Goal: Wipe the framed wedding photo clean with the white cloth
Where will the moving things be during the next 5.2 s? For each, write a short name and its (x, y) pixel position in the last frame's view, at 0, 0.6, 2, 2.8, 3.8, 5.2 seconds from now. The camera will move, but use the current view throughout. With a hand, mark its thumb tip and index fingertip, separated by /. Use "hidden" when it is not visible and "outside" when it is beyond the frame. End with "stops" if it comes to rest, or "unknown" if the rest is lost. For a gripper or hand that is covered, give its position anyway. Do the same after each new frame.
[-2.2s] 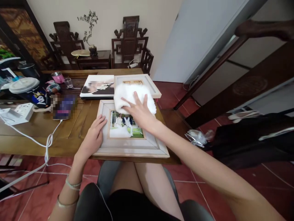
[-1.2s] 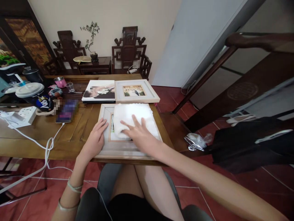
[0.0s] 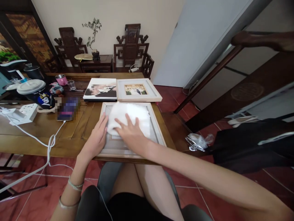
white cloth: (129, 120) (126, 132) (159, 109) (153, 114) (148, 112) (146, 138)
left hand: (107, 129)/(109, 116) (106, 127)/(108, 115) (104, 129)/(110, 121) stops
right hand: (126, 134)/(114, 128) (120, 154)/(112, 150) (159, 121)/(144, 118) (150, 126)/(137, 122) (143, 124)/(131, 118) (149, 156)/(126, 149)

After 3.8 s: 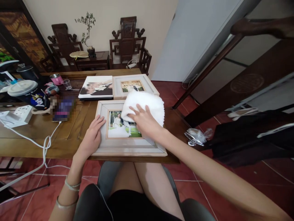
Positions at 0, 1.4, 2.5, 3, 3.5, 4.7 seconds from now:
white cloth: (144, 109) (142, 136) (134, 100) (133, 142) (132, 116) (132, 136)
right hand: (140, 122)/(127, 116) (144, 154)/(122, 148) (145, 119)/(122, 109) (141, 166)/(115, 158) (136, 130)/(117, 123) (137, 160)/(115, 151)

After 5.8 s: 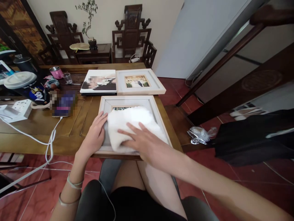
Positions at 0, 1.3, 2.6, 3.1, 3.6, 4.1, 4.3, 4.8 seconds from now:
white cloth: (134, 129) (138, 139) (138, 125) (145, 115) (138, 135) (139, 134) (138, 129) (140, 132)
right hand: (143, 146)/(120, 144) (148, 159)/(124, 159) (148, 143)/(124, 139) (152, 131)/(131, 127) (145, 154)/(121, 150) (146, 157)/(124, 151) (146, 148)/(122, 143) (143, 155)/(122, 147)

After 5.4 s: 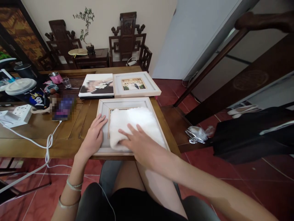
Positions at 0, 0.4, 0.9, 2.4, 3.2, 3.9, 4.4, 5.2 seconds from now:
white cloth: (135, 128) (136, 117) (141, 141) (135, 118) (137, 130) (138, 131) (137, 126) (137, 126)
right hand: (139, 148)/(119, 141) (142, 134)/(123, 129) (152, 163)/(125, 160) (139, 135)/(122, 131) (142, 151)/(121, 145) (150, 150)/(125, 149) (144, 144)/(123, 141) (143, 145)/(123, 142)

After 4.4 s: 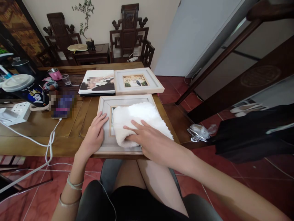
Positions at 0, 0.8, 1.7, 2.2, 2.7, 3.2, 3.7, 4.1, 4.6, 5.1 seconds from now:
white cloth: (140, 125) (139, 125) (139, 119) (141, 135) (139, 115) (138, 113) (135, 136) (143, 97) (139, 128) (140, 108)
right hand: (147, 143)/(125, 140) (146, 144)/(124, 141) (146, 135)/(124, 131) (144, 157)/(123, 151) (140, 133)/(124, 128) (143, 128)/(123, 124) (145, 149)/(122, 155) (149, 110)/(128, 106) (147, 142)/(124, 141) (142, 122)/(126, 116)

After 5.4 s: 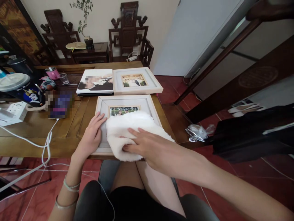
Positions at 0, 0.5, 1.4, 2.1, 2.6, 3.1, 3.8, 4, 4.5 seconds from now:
white cloth: (136, 135) (147, 90) (141, 106) (140, 115) (140, 127) (144, 103) (138, 118) (142, 102) (134, 130)
right hand: (152, 151)/(124, 153) (152, 106)/(133, 101) (147, 120)/(128, 118) (151, 129)/(128, 126) (154, 142)/(129, 143) (154, 118)/(135, 115) (151, 134)/(128, 131) (149, 118)/(133, 114) (149, 149)/(122, 146)

